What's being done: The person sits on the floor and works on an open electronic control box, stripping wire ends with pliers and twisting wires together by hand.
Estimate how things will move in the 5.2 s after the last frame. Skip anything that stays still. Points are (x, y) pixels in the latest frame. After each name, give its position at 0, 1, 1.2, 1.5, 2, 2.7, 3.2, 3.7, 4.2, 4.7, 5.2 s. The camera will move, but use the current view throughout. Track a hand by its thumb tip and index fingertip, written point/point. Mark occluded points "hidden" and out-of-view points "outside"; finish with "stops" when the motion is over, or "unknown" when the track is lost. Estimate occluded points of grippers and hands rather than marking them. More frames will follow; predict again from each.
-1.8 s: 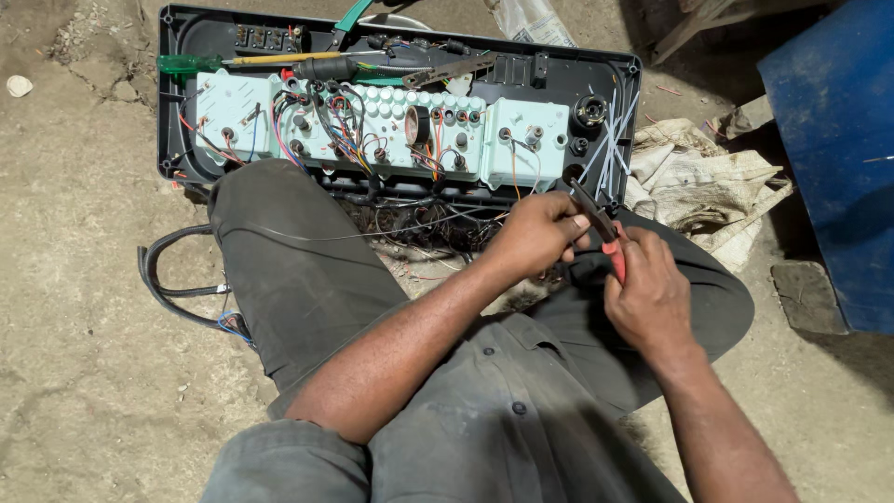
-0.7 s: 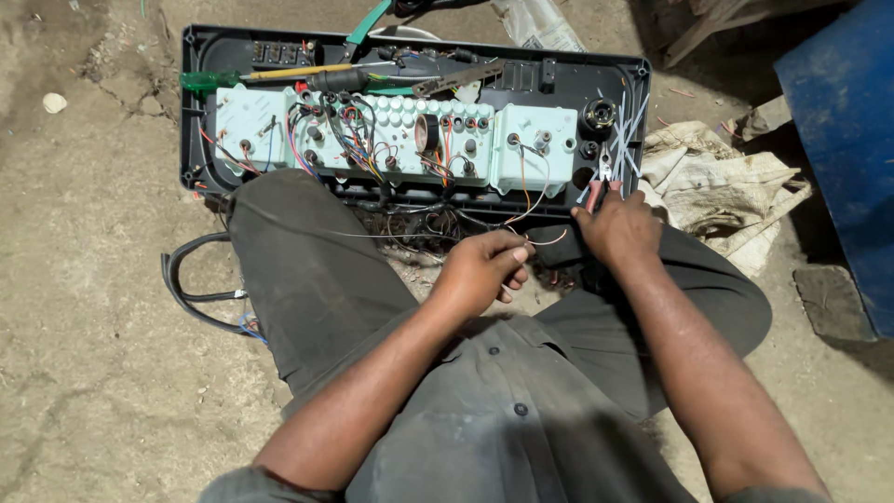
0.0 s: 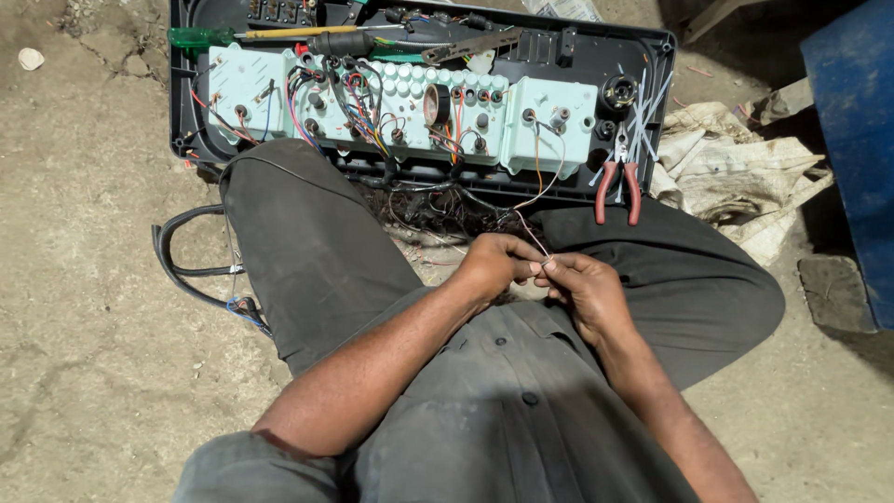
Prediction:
left hand: (538, 267)/(542, 261) (533, 262)/(537, 257) (537, 262)/(541, 258) (536, 259)/(542, 255) (535, 258)/(543, 253) (535, 257)/(543, 253) (533, 255)/(545, 243) (533, 257)/(543, 243) (538, 269)/(543, 243) (421, 238)/(423, 228) (466, 196)/(453, 183)
right hand: (547, 264)/(540, 264) (547, 270)/(552, 257) (547, 265)/(549, 267) (551, 262)/(552, 259) (551, 265)/(546, 264) (554, 255)/(555, 258) (548, 251)/(544, 254) (547, 252)/(546, 257) (550, 249)/(538, 250) (576, 228)/(563, 241) (565, 241)/(558, 254)

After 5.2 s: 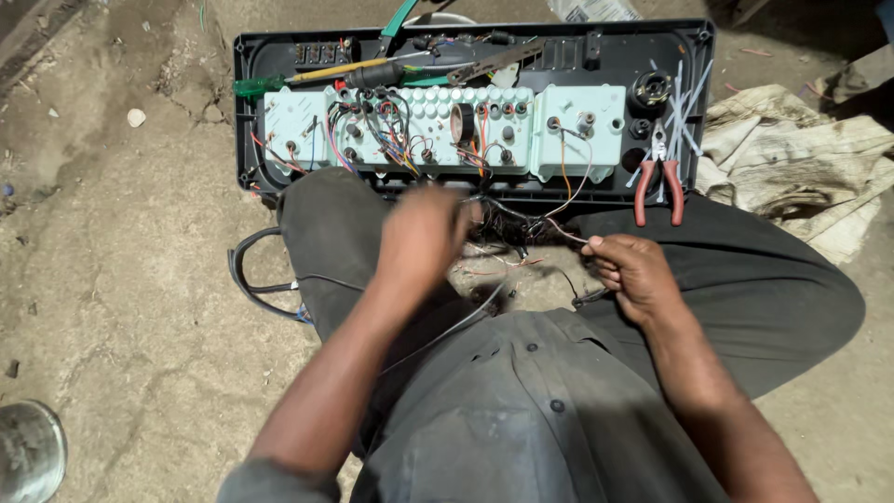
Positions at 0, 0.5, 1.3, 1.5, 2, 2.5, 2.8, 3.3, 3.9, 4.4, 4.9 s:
roll of black electrical tape: (464, 123) (513, 128) (536, 208) (541, 224) (551, 257) (558, 263) (567, 268) (558, 239) (566, 248) (557, 264) (554, 272)
thin wire lead with metal socket: (592, 291) (604, 287) (585, 283) (584, 285) (579, 283) (574, 281) (580, 269) (555, 275) (561, 272) (571, 267) (569, 269)
orange and white wire pair: (562, 207) (572, 202) (554, 207) (550, 205) (550, 197) (552, 197) (547, 198) (549, 197) (548, 199) stops
left hand: (474, 210)/(464, 197) (542, 161)/(518, 164) outside/(731, 454) (696, 476)/(697, 423) (569, 268)/(547, 272) (562, 282)/(552, 276) (574, 262)/(572, 273) (569, 242)/(538, 236) (561, 265)/(564, 258) (560, 255)/(559, 270) (561, 267)/(556, 276)
right hand: (595, 242)/(589, 256) (598, 242)/(592, 259) (594, 261)/(583, 252) (593, 260)/(582, 252) (589, 263)/(584, 246) (579, 264)/(574, 256) (583, 259)/(580, 254) (557, 276)/(556, 280) (572, 268)/(566, 279) (575, 262)/(571, 254) (574, 265)/(570, 270)

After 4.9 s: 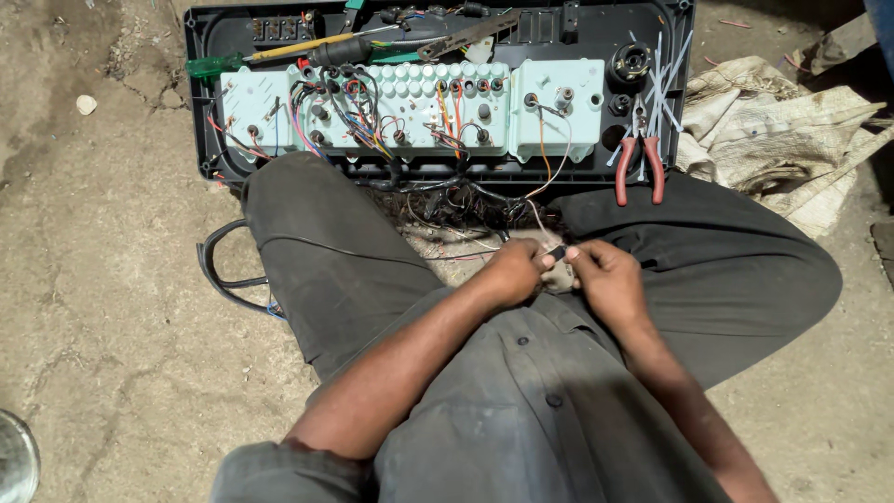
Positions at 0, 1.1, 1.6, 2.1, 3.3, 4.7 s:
roll of black electrical tape: (549, 257) (579, 232) (559, 247) (550, 256) (548, 262) (435, 52)
thin wire lead with metal socket: (564, 254) (562, 258) (571, 256) (557, 256) (561, 253) (593, 235)
left hand: (556, 253)/(551, 262) (567, 235)/(556, 232) (567, 256)/(557, 267) (550, 256)/(547, 260) (549, 282)/(534, 274) (501, 93)/(497, 93)
right hand: (569, 250)/(566, 256) (567, 260)/(570, 256) (567, 257)/(567, 245) (562, 254)/(567, 253) (557, 248)/(555, 254) (591, 235)/(581, 217)

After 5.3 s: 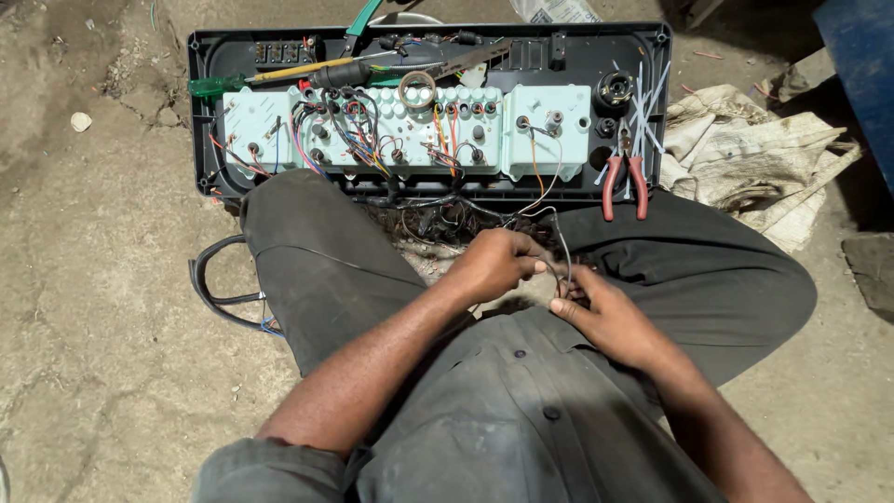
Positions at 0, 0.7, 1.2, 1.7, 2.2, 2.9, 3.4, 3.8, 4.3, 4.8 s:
red-handled pliers: (624, 169) (624, 169) (624, 169) (624, 169) (624, 169) (669, 167) (574, 293) (557, 280) (583, 288) (633, 286)
thin wire lead with metal socket: (566, 265) (619, 278) (616, 278) (621, 285) (642, 269) (622, 264) (629, 272) (647, 273) (647, 285) (615, 288)
orange and white wire pair: (535, 203) (553, 198) (542, 187) (542, 187) (539, 202) stops
left hand: (544, 269)/(541, 264) (530, 240)/(538, 225) (521, 232)/(525, 226) (525, 220)/(521, 220) (511, 270)/(503, 266) (493, 260)/(491, 253) (517, 254)/(517, 248) (526, 260)/(518, 244) (560, 271)/(570, 270) (606, 273)/(607, 277)
right hand: (557, 304)/(558, 276) (675, 319)/(666, 309) (669, 319)/(666, 318) (668, 317)/(666, 314) (668, 228)/(676, 217) (656, 184)/(674, 181) (574, 340)/(552, 308) (556, 319)/(544, 294) (586, 333)/(568, 327) (641, 328)/(642, 284)

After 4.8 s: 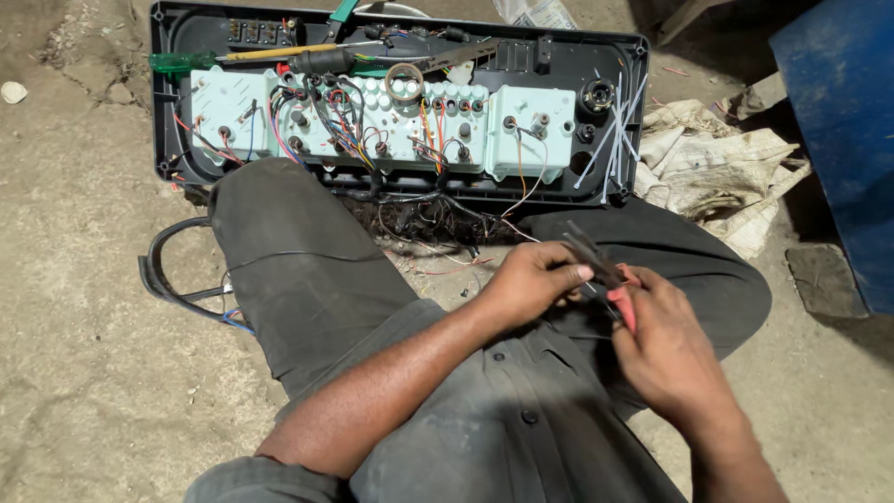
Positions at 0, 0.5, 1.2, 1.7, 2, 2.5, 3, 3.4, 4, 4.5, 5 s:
red-handled pliers: (612, 284) (604, 285) (577, 300) (618, 164) (602, 172) stops
thin wire lead with metal socket: (590, 286) (584, 290) (585, 291) (585, 291) (586, 293) (537, 278) (543, 276) (553, 284) (569, 296) stops
left hand: (589, 271)/(588, 275) (579, 266)/(584, 275) (549, 256)/(553, 277) (509, 237)/(518, 232) (506, 241)/(512, 237) (503, 242)/(508, 242) (512, 234)/(514, 235) (517, 236)/(519, 232) stops
right hand: (624, 324)/(624, 283) (613, 322)/(613, 280) (596, 321)/(574, 301) (596, 195)/(630, 169) (537, 211)/(531, 196) (513, 228)/(513, 219) (518, 235)/(517, 223) (521, 236)/(519, 226) (522, 230)/(524, 231) (528, 228)/(529, 216) (520, 230)/(522, 215)

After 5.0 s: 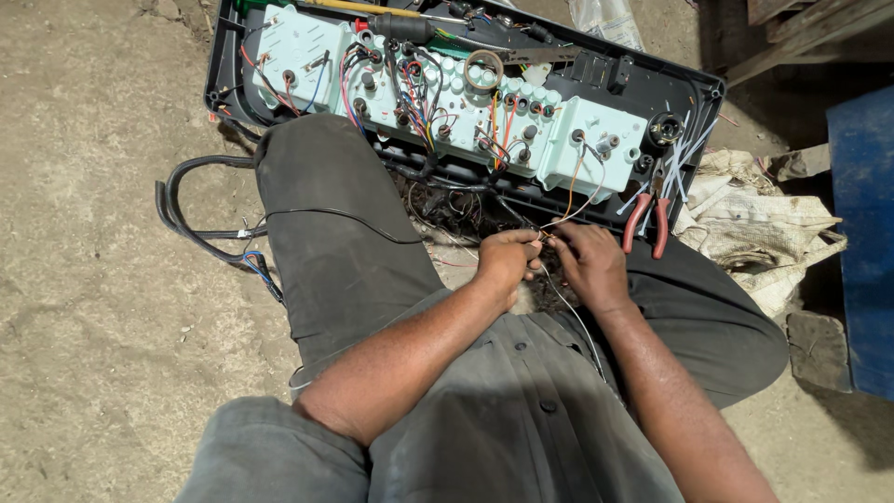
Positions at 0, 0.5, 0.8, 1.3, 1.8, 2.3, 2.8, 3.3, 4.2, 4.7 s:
right hand: (553, 243)/(558, 228) (553, 238)/(559, 232) (553, 243)/(553, 236) (549, 242)/(553, 239) (563, 236)/(559, 229) (549, 231)/(547, 238) (549, 235)/(546, 234) (551, 230)/(550, 238) (551, 239)/(558, 237) (557, 223)/(545, 233)

